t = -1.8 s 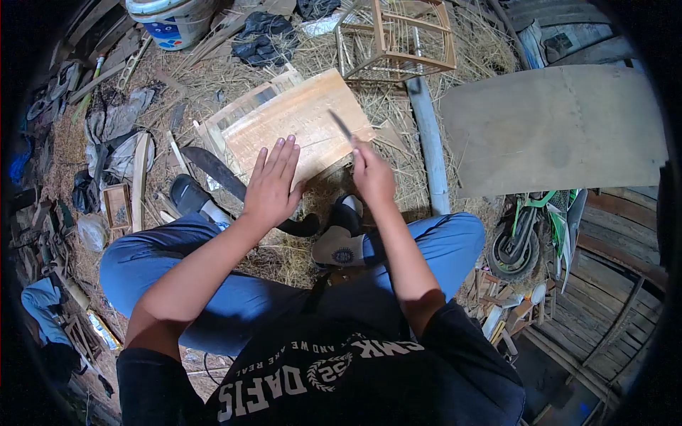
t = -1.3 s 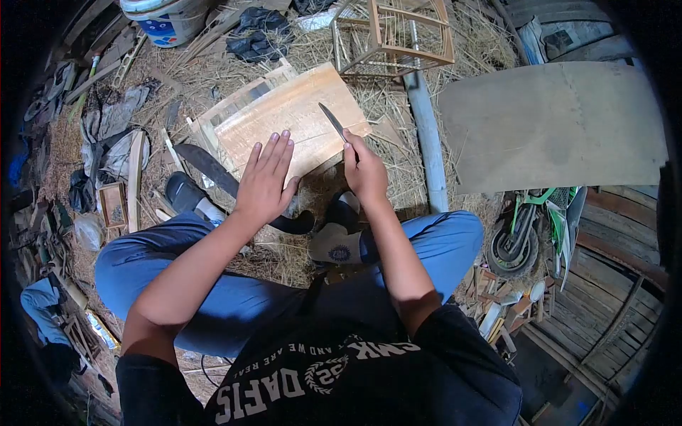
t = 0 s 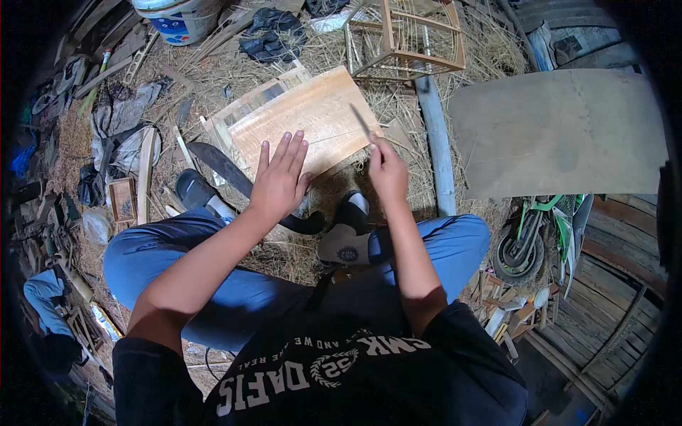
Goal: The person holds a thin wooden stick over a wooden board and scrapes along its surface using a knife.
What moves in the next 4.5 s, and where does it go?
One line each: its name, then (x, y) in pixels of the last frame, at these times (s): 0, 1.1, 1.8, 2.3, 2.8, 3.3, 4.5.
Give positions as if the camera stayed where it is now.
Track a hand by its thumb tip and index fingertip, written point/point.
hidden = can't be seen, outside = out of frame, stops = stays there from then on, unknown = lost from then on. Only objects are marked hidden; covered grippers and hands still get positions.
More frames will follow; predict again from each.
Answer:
small knife with black handle: (367, 130) (374, 127) (366, 138) (353, 143) (369, 138) (341, 148) (373, 131)
right hand: (372, 147)/(370, 139) (378, 139)/(375, 150) (367, 148)/(368, 161) (356, 156)/(358, 170) (369, 147)/(366, 162) (349, 159)/(350, 165) (374, 143)/(373, 156)

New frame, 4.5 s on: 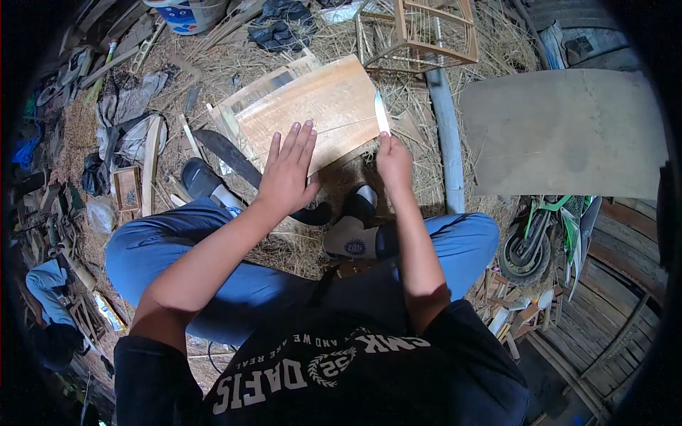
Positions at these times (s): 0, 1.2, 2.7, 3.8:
small knife with black handle: (384, 121) (375, 131) (344, 139) (398, 129)
thin wooden stick: (335, 128) (335, 128) hidden (361, 134)
right hand: (385, 134)/(384, 148) (375, 141)/(372, 154) (348, 151)/(349, 163) (400, 140)/(391, 151)

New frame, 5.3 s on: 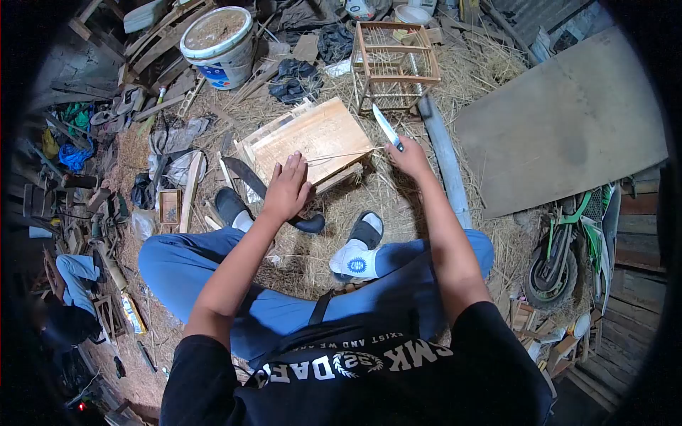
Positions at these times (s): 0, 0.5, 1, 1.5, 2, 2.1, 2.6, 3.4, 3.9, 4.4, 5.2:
small knife with black handle: (390, 132) (417, 155) (406, 158) (347, 163) (294, 172) (298, 167) (305, 162) (308, 160) (296, 169) (306, 164) (397, 143)
thin wooden stick: (341, 155) (371, 151) (331, 138) (304, 155) (304, 154) (301, 156) (305, 157) (308, 157) (306, 156) (306, 155) (329, 165)
left hand: (305, 185)/(302, 158) (361, 147)/(367, 146) (325, 157)/(326, 168) (270, 173)/(266, 172) (274, 176)/(269, 173) (271, 177)/(265, 176) (273, 178)/(261, 181) (274, 178)/(258, 176) (274, 177)/(262, 178) (275, 177)/(263, 180) (291, 178)/(293, 180)
right hand: (388, 144)/(393, 143) (402, 162)/(404, 166) (408, 175)/(408, 164) (359, 183)/(355, 162) (312, 189)/(300, 172) (315, 184)/(304, 169) (319, 180)/(310, 164) (319, 180)/(311, 168) (312, 185)/(302, 174) (320, 181)/(314, 170) (390, 152)/(388, 154)

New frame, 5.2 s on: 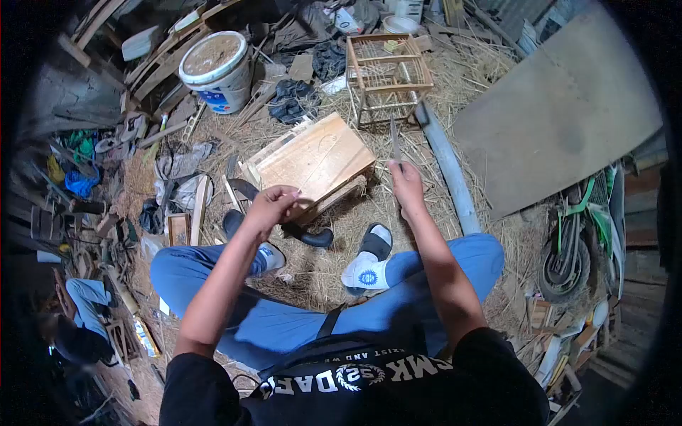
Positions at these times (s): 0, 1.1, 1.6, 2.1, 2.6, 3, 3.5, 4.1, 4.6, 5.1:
small knife with black handle: (396, 151) (437, 177) (414, 182) (412, 184) (419, 175) (409, 183) (450, 140) (457, 150) (457, 150) (415, 180)
thin wooden stick: (332, 178) (425, 149) (444, 156) (431, 151) (435, 152) (428, 153) (406, 174) (421, 185) (425, 181) (423, 161)
left hand: (297, 194)/(298, 195) (406, 175)/(402, 182) (417, 188)/(421, 186) (402, 187)/(404, 183) (414, 185)/(413, 183) (405, 189)/(403, 190) (382, 199)/(381, 205) (407, 204)/(403, 208) (415, 197)/(410, 203) (413, 180)/(415, 181)
right hand: (391, 160)/(389, 163) (430, 170)/(424, 173) (423, 192)/(426, 187) (421, 194)/(423, 190) (426, 186)/(429, 184) (420, 189)/(424, 185) (453, 153)/(441, 168) (441, 163)/(437, 164) (443, 164)/(435, 166) (424, 186)/(418, 182)

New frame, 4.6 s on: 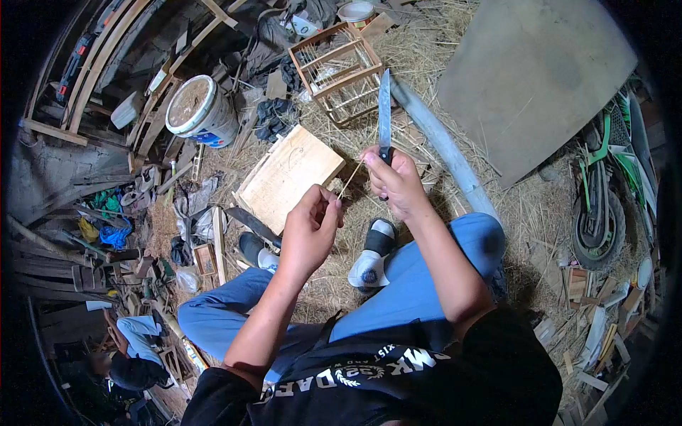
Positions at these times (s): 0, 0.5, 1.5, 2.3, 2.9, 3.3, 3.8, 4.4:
small knife with black handle: (385, 133) (337, 183) (340, 175) (337, 175) (327, 193) (343, 150) (356, 147) (322, 199)
thin wooden stick: (350, 180) (338, 161) (331, 169) (325, 168) (326, 180) (322, 191) (336, 198) (325, 184)
left hand: (338, 201)/(336, 208) (329, 185)/(335, 185) (322, 192)/(329, 199) (318, 198)/(326, 206) (311, 203)/(316, 213) (312, 213)/(318, 221) (328, 216)/(333, 224) (315, 198)/(321, 201)
right hand: (368, 155)/(364, 160) (344, 188)/(346, 183) (344, 181)/(358, 182) (342, 183)/(357, 182) (334, 197)/(345, 194) (350, 162)/(346, 183) (343, 172)/(347, 176) (328, 202)/(340, 198)

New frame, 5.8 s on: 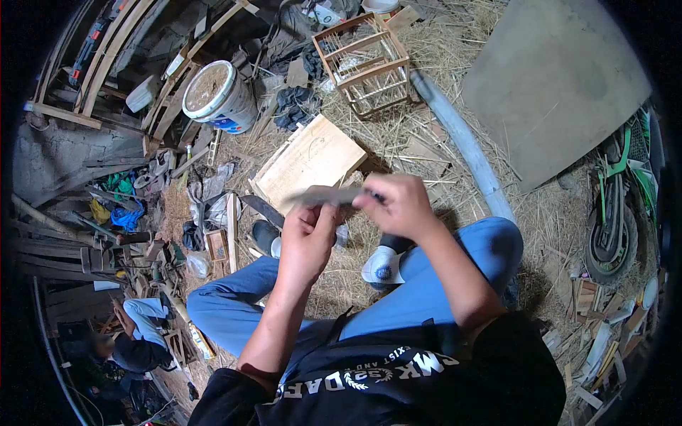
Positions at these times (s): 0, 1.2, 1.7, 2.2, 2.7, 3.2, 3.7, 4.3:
small knife with black handle: (345, 196) (393, 153) (373, 165) (357, 191) (374, 163) (341, 208) stops
thin wooden stick: (344, 182) (356, 196) (350, 193) (345, 186) (350, 199) (343, 190) stops
left hand: (337, 203)/(342, 202) (349, 217)/(353, 217) (341, 213)/(345, 213) (336, 208)/(342, 209) (340, 216)/(347, 218) (333, 211)/(339, 211) stops
right hand: (356, 194)/(373, 194) (393, 159)/(406, 170) (380, 176)/(391, 180) (364, 195)/(383, 191) (378, 169)/(394, 177) (348, 214)/(369, 204) (347, 212)/(365, 203) (348, 212)/(372, 205)

